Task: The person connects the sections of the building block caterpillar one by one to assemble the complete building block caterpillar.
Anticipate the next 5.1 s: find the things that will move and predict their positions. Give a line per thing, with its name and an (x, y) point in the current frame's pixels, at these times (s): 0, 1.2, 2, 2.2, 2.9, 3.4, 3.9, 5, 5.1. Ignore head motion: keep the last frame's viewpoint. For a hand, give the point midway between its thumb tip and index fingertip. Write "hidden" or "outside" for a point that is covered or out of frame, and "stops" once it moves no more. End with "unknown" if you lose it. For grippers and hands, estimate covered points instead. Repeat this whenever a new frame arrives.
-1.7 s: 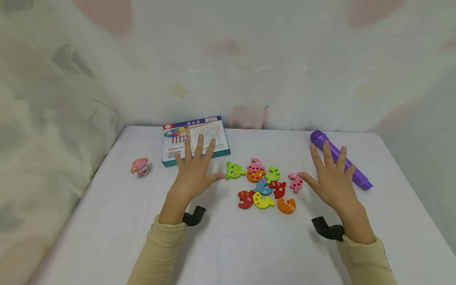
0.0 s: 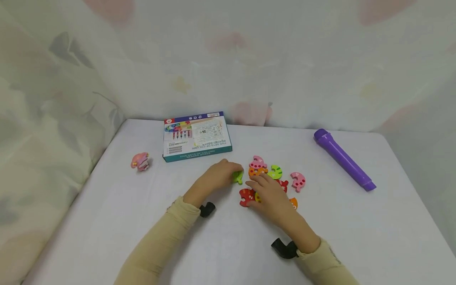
green caterpillar head block: (237, 176) (227, 192) stops
red number 2 block: (247, 197) (237, 210) (226, 207) stops
orange dotted number 3 block: (256, 173) (256, 173) (256, 173) (256, 173) (256, 173) (256, 173) (255, 172) (238, 219) (237, 219)
left hand: (234, 176) (224, 193) (221, 192) stops
right hand: (241, 195) (237, 213) (225, 214) (226, 215) (224, 216) (226, 214) (251, 175) (232, 223) (231, 223)

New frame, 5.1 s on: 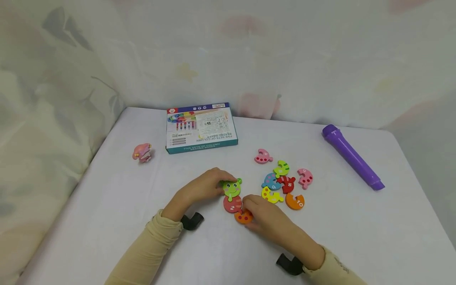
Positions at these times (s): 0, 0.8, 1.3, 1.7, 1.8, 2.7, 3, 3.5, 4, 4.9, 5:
pink dotted number 4 block: (263, 157) (263, 157) (263, 157) (261, 157) (262, 157) (251, 200) stops
right hand: (238, 221) (240, 214) (259, 161) (255, 158) (254, 157) (242, 202) (244, 202) (244, 205) (244, 203) (277, 168) (277, 167)

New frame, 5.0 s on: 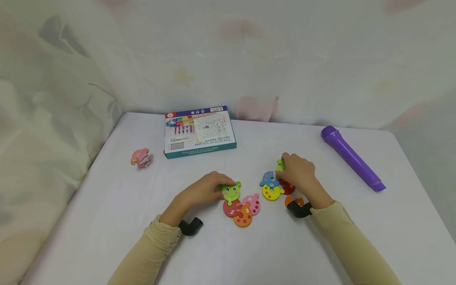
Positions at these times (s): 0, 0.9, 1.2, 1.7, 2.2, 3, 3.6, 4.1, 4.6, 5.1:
green striped number 5 block: (281, 165) (260, 194) stops
blue number 6 block: (269, 179) (269, 179) (269, 179) (269, 179) (269, 179) (258, 167) (261, 170) (271, 204) stops
right hand: (276, 169) (250, 197) (250, 197) (249, 198) (259, 182) (252, 169) (255, 175) (264, 207) stops

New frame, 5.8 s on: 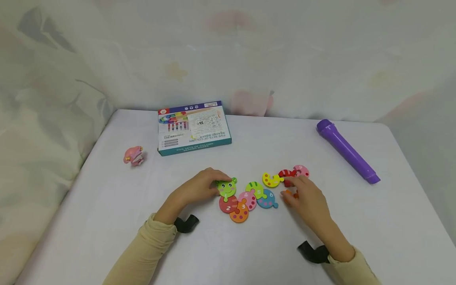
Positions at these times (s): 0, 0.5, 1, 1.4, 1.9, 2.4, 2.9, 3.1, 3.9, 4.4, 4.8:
yellow dotted number 7 block: (271, 180) (268, 179) (274, 186) (276, 209) stops
red striped number 8 block: (287, 175) (287, 175) (287, 175) (287, 175) (287, 175) (287, 175) (287, 175) (286, 174) (283, 198) stops
right hand: (278, 189) (262, 182) (267, 191) (268, 213) (272, 214) (274, 209) (282, 176) (280, 177) (278, 202) (282, 197) (280, 198)

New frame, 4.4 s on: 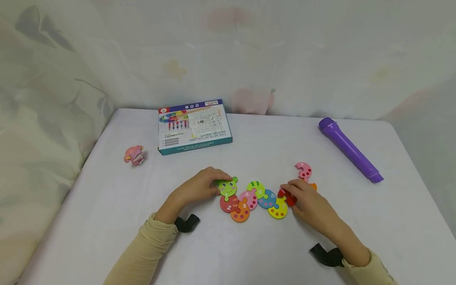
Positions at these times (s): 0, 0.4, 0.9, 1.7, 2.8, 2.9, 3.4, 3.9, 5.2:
pink dotted number 9 block: (304, 170) (304, 170) (304, 170) (301, 167) (293, 186) stops
right hand: (283, 197) (281, 198) (280, 198) (294, 170) (286, 188) (287, 188) (290, 185) (302, 181) unknown

